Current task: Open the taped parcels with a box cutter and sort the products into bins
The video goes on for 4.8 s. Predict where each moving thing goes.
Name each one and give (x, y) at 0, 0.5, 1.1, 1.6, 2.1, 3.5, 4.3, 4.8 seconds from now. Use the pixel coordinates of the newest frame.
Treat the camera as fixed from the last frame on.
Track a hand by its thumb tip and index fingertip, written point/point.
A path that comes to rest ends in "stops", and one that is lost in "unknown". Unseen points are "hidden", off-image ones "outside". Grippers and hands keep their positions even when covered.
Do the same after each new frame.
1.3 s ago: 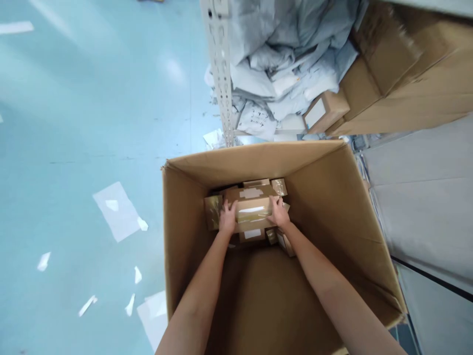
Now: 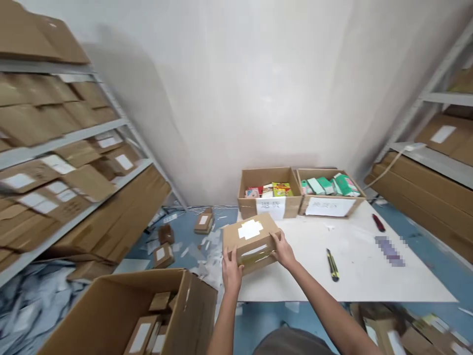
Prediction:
taped cardboard parcel with white labels: (251, 243) (283, 242) (285, 241) (281, 244) (285, 235) (294, 244) (293, 226) (291, 223)
left hand: (239, 266)/(235, 247) (270, 270)/(271, 250) (277, 228)/(276, 215) (276, 272)/(285, 251) (278, 260)/(280, 240) (289, 235)/(279, 223) (287, 220)/(279, 211) (285, 233)/(275, 219)
right hand: (273, 254)/(268, 233) (305, 271)/(302, 249) (304, 249)/(305, 250) (299, 265)/(299, 268) (294, 262)/(290, 248) (298, 228)/(301, 219) (302, 212)/(301, 207) (302, 234)/(303, 218)

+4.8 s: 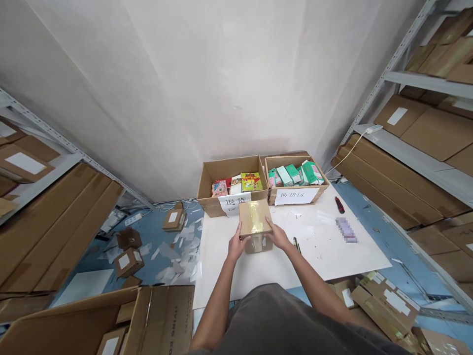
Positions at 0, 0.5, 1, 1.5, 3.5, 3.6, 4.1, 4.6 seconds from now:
taped cardboard parcel with white labels: (256, 225) (256, 237) (253, 233) (254, 234) (253, 234) (254, 234) (255, 234) (251, 236)
yellow and black box cutter: (297, 246) (297, 246) (299, 247) (294, 246) hidden (276, 263) (285, 254) (284, 240)
left hand: (248, 237)/(238, 222) (250, 238)/(239, 223) (246, 244)/(240, 219) (246, 247)/(240, 221) (249, 249)/(243, 221) (249, 248)/(244, 221) (249, 248)/(244, 221) (252, 256)/(238, 235)
right hand: (267, 235)/(268, 217) (262, 233)/(263, 221) (296, 246)/(296, 238) (294, 246)/(297, 234) unknown

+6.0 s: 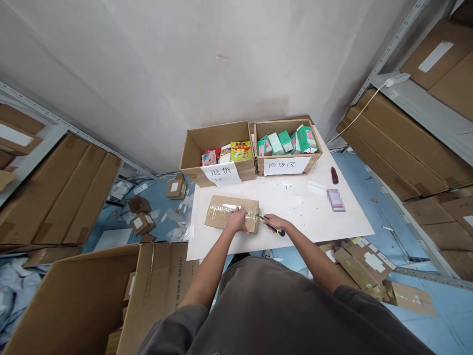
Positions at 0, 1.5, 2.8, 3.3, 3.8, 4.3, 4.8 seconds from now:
taped cardboard parcel with white labels: (232, 214) (232, 212) (232, 212) (236, 210) (255, 208) (240, 204) (236, 208)
yellow and black box cutter: (271, 225) (269, 223) (269, 217) (268, 214) (277, 199) (266, 194) (274, 215)
left hand: (247, 234)/(248, 213) (246, 234)/(246, 214) (245, 212)/(243, 199) (248, 203)/(239, 194) (251, 226)/(258, 208) (248, 228)/(252, 206) (255, 226)/(249, 206)
right hand: (262, 221)/(264, 222) (261, 222)/(265, 226) (268, 217)/(268, 210) (257, 210)/(264, 206) (265, 201)/(273, 194) (258, 200)/(266, 192) (265, 210)/(267, 213)

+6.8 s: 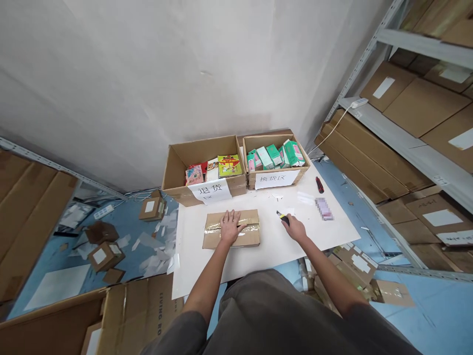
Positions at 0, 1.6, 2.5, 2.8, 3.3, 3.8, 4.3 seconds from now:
taped cardboard parcel with white labels: (232, 229) hidden (247, 218) stops
yellow and black box cutter: (286, 220) (270, 233) (260, 213) (242, 204) (241, 205) (243, 210) (263, 243)
right hand: (280, 223)/(282, 221) (263, 227)/(261, 225) (255, 216)/(258, 204) (243, 208)/(240, 197) (238, 214)/(238, 198) (241, 221)/(240, 208) (264, 253)/(258, 245)

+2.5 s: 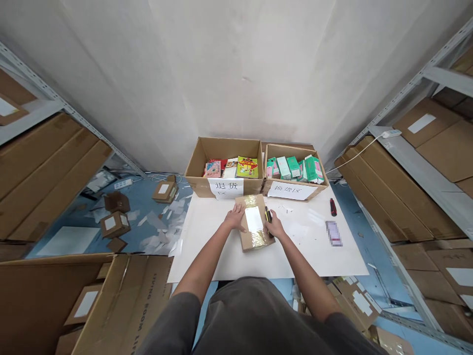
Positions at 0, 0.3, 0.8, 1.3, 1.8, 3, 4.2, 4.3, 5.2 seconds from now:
taped cardboard parcel with white labels: (255, 222) (253, 221) (252, 223) (253, 222) (254, 220) (240, 231) (240, 229) (241, 230) (241, 232)
yellow and black box cutter: (270, 220) (253, 207) (252, 207) (254, 213) (267, 250) (274, 226) (279, 252) (277, 251) (284, 246)
left hand: (246, 232)/(245, 205) (246, 234)/(246, 207) (247, 233)/(245, 206) (245, 232)/(244, 206) (244, 232)/(243, 206) (253, 259)/(254, 233) (253, 238)/(254, 215) (254, 234)/(254, 216) (256, 231)/(253, 218)
right hand: (265, 221)/(269, 210) (254, 211)/(252, 200) (247, 215)/(250, 200) (250, 223)/(250, 210) (266, 261)/(261, 251) (271, 226)/(272, 222) (279, 248)/(276, 252) (275, 249)/(273, 248) (285, 246)/(286, 245)

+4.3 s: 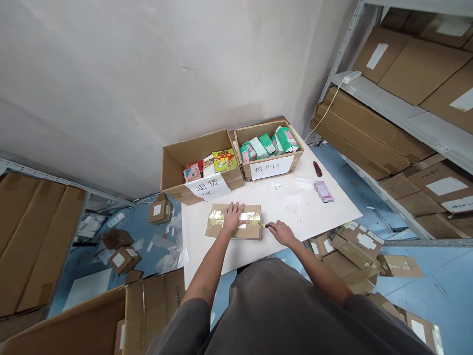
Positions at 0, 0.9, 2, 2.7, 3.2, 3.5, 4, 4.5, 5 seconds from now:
taped cardboard parcel with white labels: (234, 221) (235, 223) (229, 232) (240, 223) (218, 222) (215, 221) (206, 229) stops
yellow and black box cutter: (273, 227) (278, 221) (254, 203) (262, 225) (243, 206) (238, 201) (230, 205) (244, 231) (242, 228)
left hand: (248, 220)/(243, 204) (248, 217)/(242, 206) (234, 222)/(224, 215) (242, 238)/(246, 230) (230, 231)/(226, 225) (228, 245)/(227, 224) (222, 252)/(222, 228) (224, 249)/(221, 225) (224, 248)/(221, 224)
right hand: (270, 226)/(269, 226) (278, 221)/(280, 219) (248, 209)/(252, 205) (254, 230)/(261, 226) (237, 217)/(242, 207) (234, 213)/(239, 201) (225, 216)/(231, 206) (234, 226)/(240, 231) (235, 228)/(244, 233)

